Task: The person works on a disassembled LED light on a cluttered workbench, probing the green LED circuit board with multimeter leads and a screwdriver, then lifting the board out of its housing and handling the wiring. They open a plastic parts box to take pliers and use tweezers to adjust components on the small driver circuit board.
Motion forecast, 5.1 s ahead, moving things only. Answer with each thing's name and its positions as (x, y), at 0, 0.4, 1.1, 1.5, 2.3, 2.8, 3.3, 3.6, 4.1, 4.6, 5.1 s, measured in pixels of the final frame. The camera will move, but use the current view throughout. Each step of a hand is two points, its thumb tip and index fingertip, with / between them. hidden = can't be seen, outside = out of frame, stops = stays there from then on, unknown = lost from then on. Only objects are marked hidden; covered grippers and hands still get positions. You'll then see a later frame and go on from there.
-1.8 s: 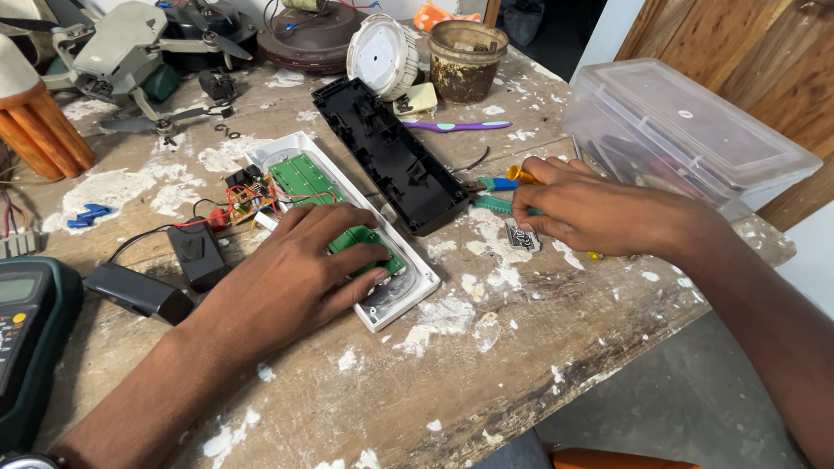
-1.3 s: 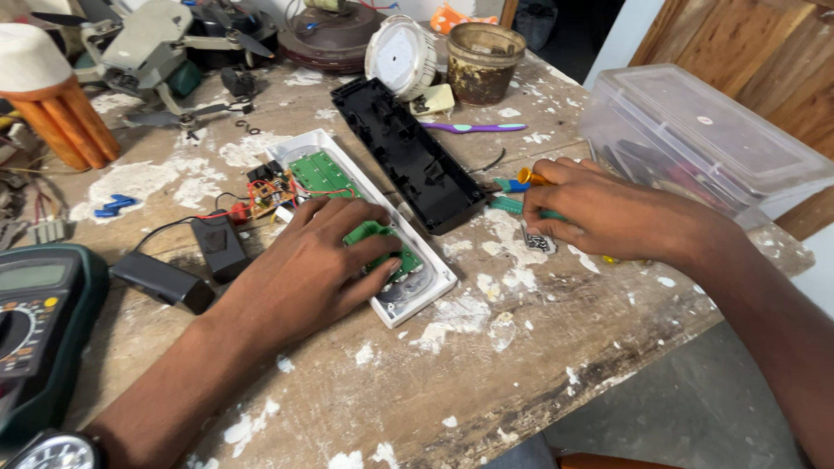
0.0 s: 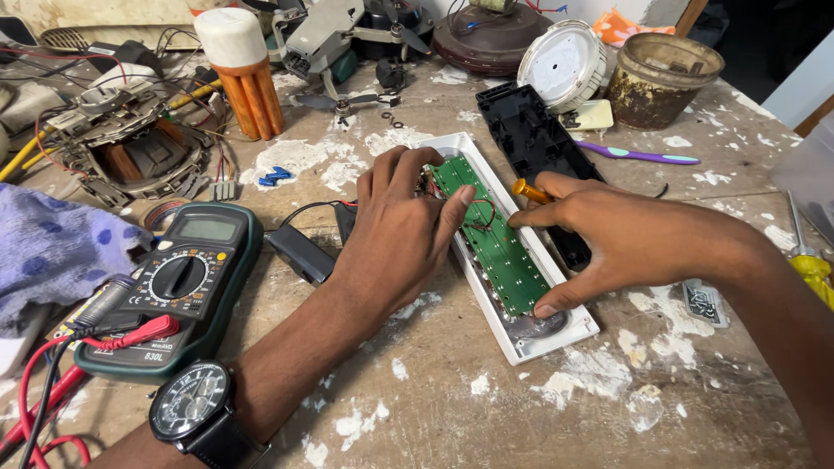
long green and brown LED circuit board: (490, 238) (490, 236) (493, 228) (490, 225) (464, 229) (454, 214) (451, 187) (449, 183) (451, 185) (453, 190) (456, 202)
small orange screwdriver: (538, 195) (540, 194) (559, 193) (564, 188) (520, 197) (563, 161) (538, 188) (552, 175) (570, 156) (579, 139) (555, 139)
white lamp housing with reflector: (503, 249) (503, 249) (503, 249) (503, 249) (503, 249) (504, 253) (503, 250) (512, 245) (516, 223) (521, 207) (522, 201)
black plastic back cover: (540, 151) (540, 151) (540, 151) (540, 151) (540, 151) (540, 151) (540, 151) (540, 151) (561, 150) (565, 149) (573, 157)
small driver circuit board with wires: (429, 186) (426, 183) (428, 183) (428, 186) (423, 183) (418, 177) hidden hidden hidden (411, 170) (413, 175)
left hand: (471, 199)/(433, 223) (467, 195)/(437, 224) (472, 198)/(442, 231) (479, 208)/(447, 235) (456, 217)/(443, 218) (435, 189)/(435, 209) (430, 167)/(434, 182) (428, 161)/(434, 174) (433, 167)/(432, 181) (438, 175)/(435, 197) (442, 186)/(437, 200)
right hand: (540, 326)/(510, 221) (537, 326)/(512, 218) (536, 314)/(514, 216) (534, 313)/(509, 206) (500, 317)/(485, 219) (509, 236)/(537, 205) (511, 236)/(530, 234) (522, 228)/(545, 225) (531, 200)/(556, 203) (531, 189)/(551, 174) (502, 194)/(521, 174)

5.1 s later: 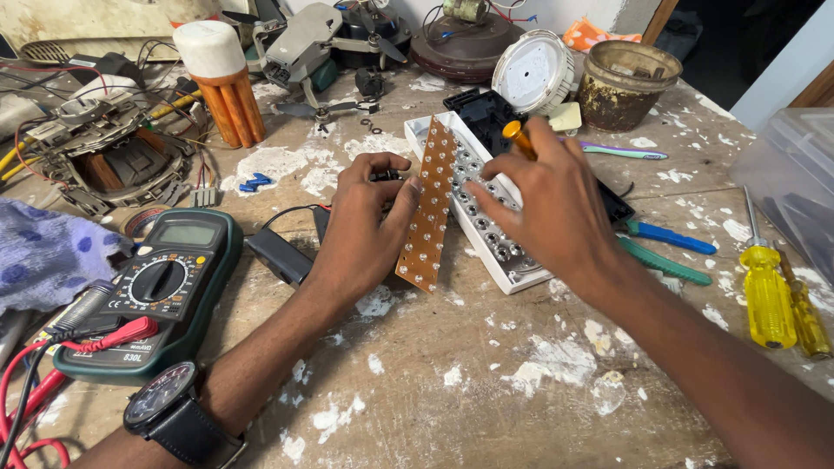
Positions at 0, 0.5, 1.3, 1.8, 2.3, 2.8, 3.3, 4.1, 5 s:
long green and brown LED circuit board: (429, 203) (437, 214) (455, 213) (450, 227) (450, 234) (444, 228) (467, 201) (448, 126) (448, 161)
small orange screwdriver: (523, 142) (481, 182) (506, 170) (515, 168) (510, 179) (524, 159) (541, 175) (496, 140) (509, 155)
small driver circuit board with wires: (386, 179) (393, 193) (404, 216) (402, 208) (397, 205) (393, 203) (388, 198) (410, 218) (411, 206)
left hand: (416, 188)/(413, 203) (416, 190)/(422, 196) (430, 221)/(439, 209) (428, 211)/(434, 187) (431, 231)/(441, 204) (420, 198)/(423, 188) (426, 191)/(433, 159) (431, 186)/(436, 171) (428, 163)/(440, 159)
right hand: (474, 195)/(492, 176) (435, 269)/(458, 210) (470, 241)/(471, 190) (474, 233)/(471, 196) (467, 301)/(471, 204) (473, 233)/(462, 197) (497, 172)/(469, 172) (462, 85)/(454, 107) (456, 147)/(456, 148)

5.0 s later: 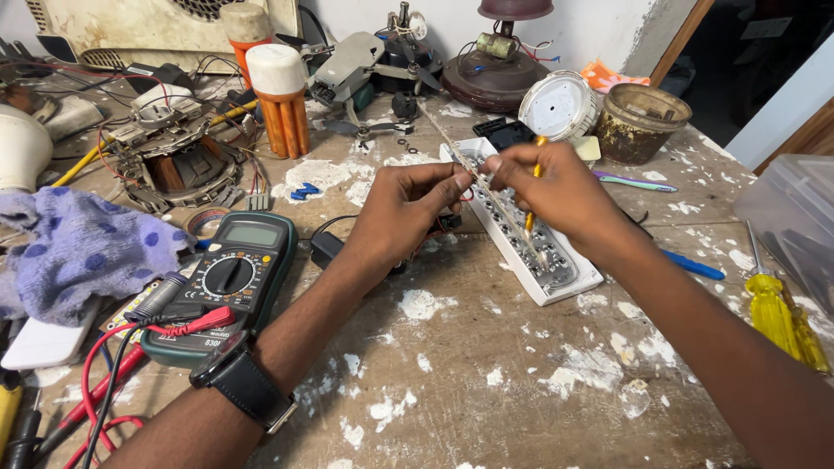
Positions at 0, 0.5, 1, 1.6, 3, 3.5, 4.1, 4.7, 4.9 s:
long green and brown LED circuit board: (480, 182) (442, 181) (471, 168) (486, 188) (478, 118) (491, 186) (484, 210) (487, 178) (486, 178)
small orange screwdriver: (536, 180) (509, 126) (535, 144) (565, 160) (529, 163) (509, 132) (518, 147) (547, 245) (541, 250)
left hand: (464, 183)/(473, 180) (454, 202)/(453, 187) (465, 196)/(471, 190) (452, 178)/(466, 174) (448, 176)/(457, 171) (462, 188)/(472, 184) (469, 197)/(478, 189) (469, 198)/(470, 189) (467, 198)/(471, 182)
right hand: (488, 170)/(485, 170) (494, 211)/(482, 149) (489, 222)/(513, 180) (508, 204)/(501, 160) (478, 201)/(479, 167) (487, 208)/(451, 124) (498, 226)/(468, 155) (472, 171)/(493, 240) (488, 166)/(485, 244)

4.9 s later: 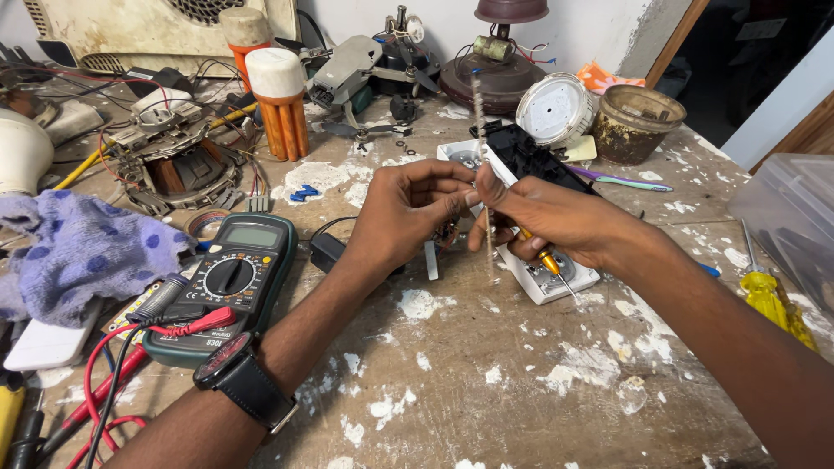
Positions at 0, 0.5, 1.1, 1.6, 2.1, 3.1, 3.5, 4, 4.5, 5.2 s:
long green and brown LED circuit board: (483, 179) (458, 171) (493, 172) (495, 194) (493, 149) (525, 203) (507, 217) (490, 226) (498, 218) (492, 185)
small orange screwdriver: (538, 250) (549, 156) (561, 192) (550, 249) (539, 180) (594, 200) (560, 207) (524, 177) (539, 167) (539, 203)
left hand: (465, 199)/(469, 183) (451, 187)/(467, 193) (470, 196)/(475, 179) (469, 181)/(469, 185) (459, 172)/(467, 196) (454, 224)/(460, 194) (458, 219)/(463, 207) (454, 210)/(458, 208) (449, 204)/(451, 203) (456, 203)/(461, 209)
right hand: (485, 167)/(483, 244) (487, 230)/(509, 172) (490, 218)/(527, 222) (533, 157)/(499, 237) (485, 197)/(499, 198) (514, 173)/(549, 187) (516, 162)/(528, 205) (513, 234)/(487, 200) (518, 209)/(505, 196) (492, 160)/(489, 177)

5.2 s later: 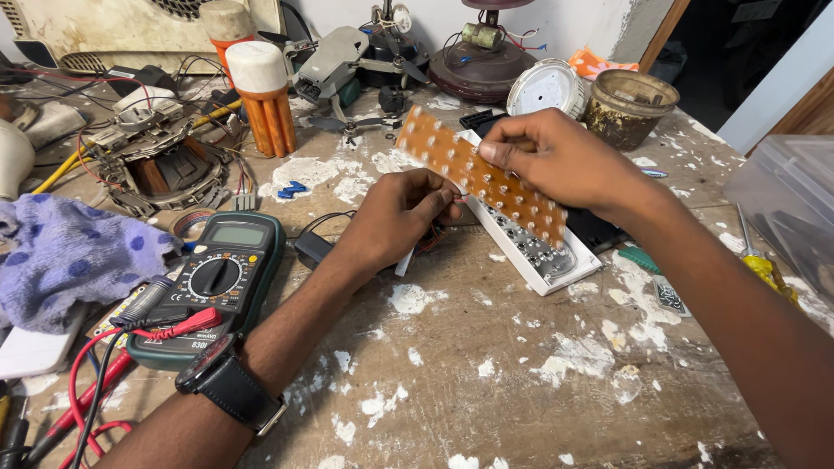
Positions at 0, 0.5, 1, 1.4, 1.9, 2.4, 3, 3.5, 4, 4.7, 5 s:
long green and brown LED circuit board: (482, 176) (501, 214) (503, 221) (502, 220) (498, 242) (501, 251) (504, 253) (500, 256) stops
small orange screwdriver: (530, 193) (531, 219) (539, 241) (556, 232) (531, 192) (536, 205) (542, 201) (538, 204) stops
small driver circuit board with wires: (431, 232) (434, 232) (432, 236) (437, 224) (437, 227) (438, 230) (422, 216) (420, 214) (425, 224) (432, 238) (433, 238)
left hand: (447, 195)/(452, 201) (451, 193)/(452, 206) (448, 198)/(454, 204) (465, 237)/(460, 213) (458, 244)/(456, 232) (462, 232)/(462, 217) (460, 222)/(465, 212) (461, 218)/(465, 214) (458, 213)/(456, 220) stops
right hand: (481, 150)/(480, 168) (496, 159)/(478, 207) (489, 199)/(483, 222) (495, 207)/(485, 209) (495, 236)/(494, 212) (500, 241)/(495, 229) (507, 244)/(503, 233) (504, 246)/(496, 232) (495, 239)/(490, 230) stops

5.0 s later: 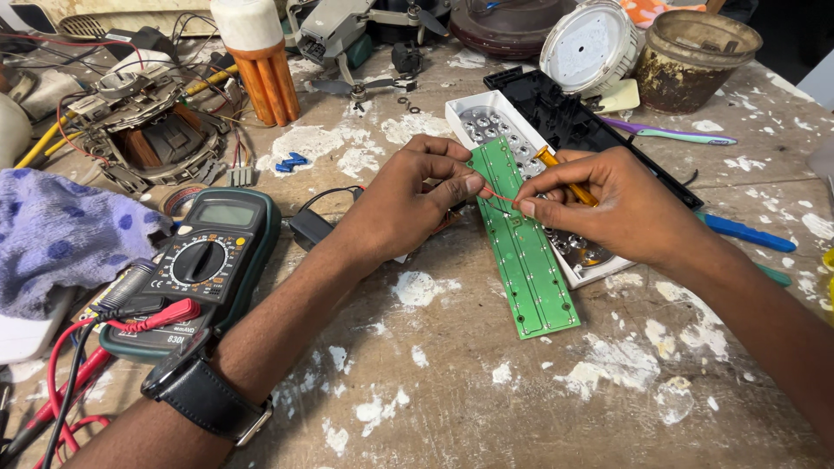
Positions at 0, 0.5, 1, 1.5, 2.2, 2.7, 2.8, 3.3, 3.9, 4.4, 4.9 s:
long green and brown LED circuit board: (524, 237) (526, 237) (524, 238) (525, 242) (523, 241) (521, 244) (521, 245) (528, 251) (500, 235) stops
small orange screwdriver: (568, 179) (569, 180) (567, 180) (565, 181) (568, 185) (573, 175) (570, 175) (571, 175) (615, 137) (607, 114) (509, 186)
white lamp housing with reflector: (538, 189) (538, 189) (538, 189) (538, 189) (538, 189) (538, 189) (538, 189) (538, 189) (543, 186) (543, 186) (524, 159)
small driver circuit board with wires: (450, 215) (449, 216) hidden hidden hidden hidden hidden hidden hidden (426, 204) (426, 204)
black rectangular battery: (362, 201) (362, 201) (362, 201) (362, 201) (362, 201) (362, 201) (362, 201) (362, 201) (362, 201) (366, 213) (370, 225)
left hand: (475, 183)/(478, 193) (473, 182)/(476, 194) (487, 219)/(490, 210) (486, 233)/(500, 217) (481, 200)/(489, 210) (485, 206)/(483, 232) (482, 191)/(478, 218) (490, 240)/(497, 209) (469, 221)/(469, 200) (433, 183)/(434, 148) (392, 267)/(389, 180)
right hand: (525, 216)/(518, 208) (525, 216)/(519, 206) (525, 220)/(517, 210) (527, 244)/(519, 227) (525, 219)/(518, 211) (523, 212)/(519, 191) (524, 213)/(519, 197) (535, 224)/(536, 207) (556, 220)/(592, 179) (560, 192)/(574, 168) (484, 249)/(489, 217)

